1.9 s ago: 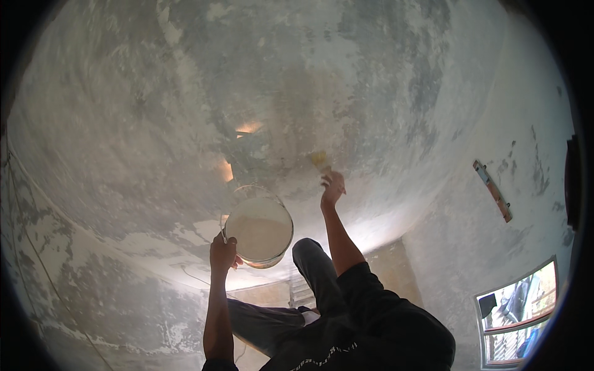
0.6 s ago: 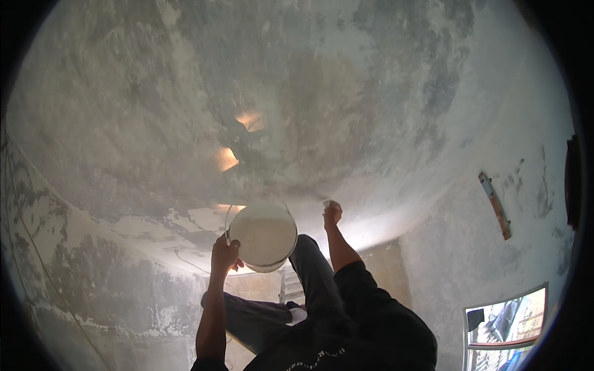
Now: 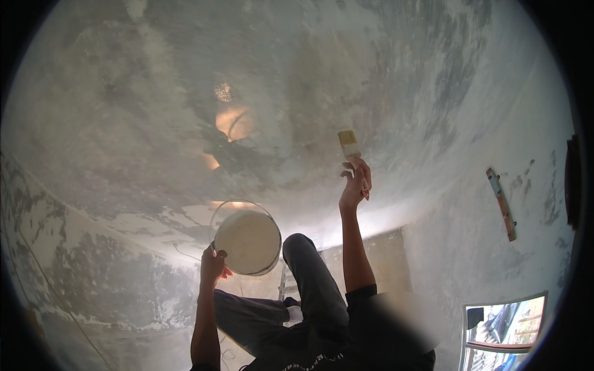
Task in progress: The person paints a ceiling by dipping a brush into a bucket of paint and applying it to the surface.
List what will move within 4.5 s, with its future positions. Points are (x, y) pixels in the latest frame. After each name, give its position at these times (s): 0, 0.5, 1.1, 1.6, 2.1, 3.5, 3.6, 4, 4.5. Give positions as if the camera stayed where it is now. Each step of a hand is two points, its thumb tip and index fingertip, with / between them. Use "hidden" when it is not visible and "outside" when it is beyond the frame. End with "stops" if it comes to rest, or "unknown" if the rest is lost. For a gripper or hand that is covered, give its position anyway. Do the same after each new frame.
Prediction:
white plastic bucket: (248, 242) (245, 248) (247, 246) (241, 246) (242, 248) (238, 250) (241, 249) (248, 260) (252, 274)
paintbrush with red-tipped handle: (353, 155) (326, 207) (315, 160) (312, 209) (289, 169) (282, 174) (292, 189) (294, 213) (272, 271)
left hand: (223, 255)/(225, 246) (223, 260)/(224, 251) (224, 259)/(226, 250) (220, 259)/(222, 250) (221, 262)/(222, 254) (218, 265)/(219, 256) (220, 265)/(220, 255) (226, 275)/(226, 264) (232, 289)/(224, 273)
right hand: (357, 168)/(353, 158) (331, 204)/(328, 202) (322, 173)/(315, 167) (316, 206)/(314, 204) (294, 184)/(290, 173) (284, 186)/(281, 179) (292, 195)/(290, 190) (307, 215)/(298, 212) (274, 257)/(273, 251)

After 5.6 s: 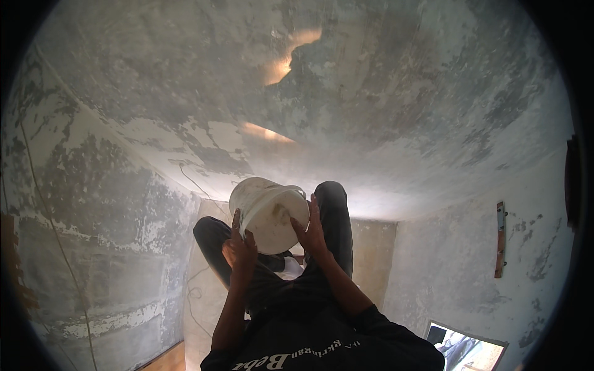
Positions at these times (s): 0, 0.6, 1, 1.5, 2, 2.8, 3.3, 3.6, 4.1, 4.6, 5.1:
white plastic bucket: (270, 216) (279, 238) (288, 246) (281, 231) (287, 221) (291, 218) (274, 218) (274, 215) (275, 217) (277, 208) (256, 168)
paintbrush with red-tipped handle: (281, 215) (306, 247) (306, 253) (295, 252) (290, 244) (290, 224) (276, 224) (276, 221) (277, 215) (279, 207) (264, 161)
left hand: (249, 234)/(236, 211) (256, 252)/(255, 242) (266, 255)/(261, 246) (239, 250)/(232, 242) (219, 276)/(216, 270) (234, 256)/(234, 248) (247, 249)/(243, 238) (247, 246)/(245, 236) (251, 245)/(252, 237) (257, 237)/(250, 226) (246, 205)/(238, 199)
right hand: (293, 219)/(309, 197) (301, 218)/(303, 212) (306, 224)/(314, 223) (308, 222)/(316, 222) (315, 223)/(322, 225) (321, 229)/(327, 233) (308, 225)/(314, 228) (305, 223)/(314, 225) (306, 222)/(313, 223) (307, 210)/(314, 209) (285, 160)/(290, 155)

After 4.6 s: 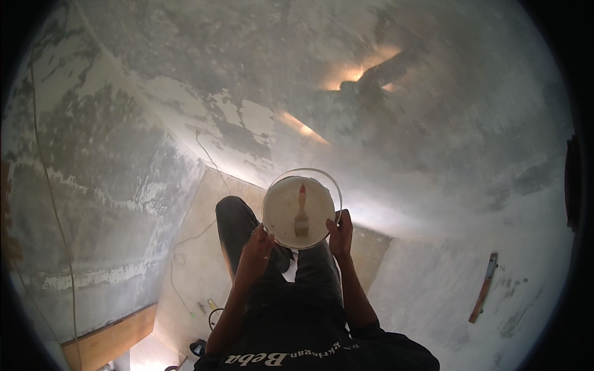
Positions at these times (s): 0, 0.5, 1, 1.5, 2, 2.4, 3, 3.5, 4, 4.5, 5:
white plastic bucket: (299, 211) (288, 166) (275, 187) (266, 201) (262, 216) (260, 230) (256, 266) (263, 281) (264, 273) (257, 272) (257, 280)
paintbrush with red-tipped handle: (302, 211) (298, 160) (281, 183) (275, 197) (264, 214) (259, 230) (263, 268) (266, 283) (266, 277) (262, 274) (261, 278)
left hand: (273, 237)/(267, 223) (270, 202)/(261, 192) (258, 217)/(251, 210) (249, 219)/(238, 208) (237, 245)/(220, 225) (236, 259)/(215, 236) (238, 286)/(222, 271) (245, 303)/(232, 294) (245, 289)/(231, 280) (242, 289)/(227, 278) (242, 298)/(229, 290)
right hand: (328, 221)/(335, 221) (320, 166)/(326, 162) (303, 183)/(309, 177) (299, 198)/(307, 194) (298, 208)/(306, 209) (296, 215)/(302, 218) (282, 252)/(286, 253) (278, 257)/(277, 249) (279, 253)/(276, 245) (269, 252)/(267, 244) (267, 257)/(264, 249)

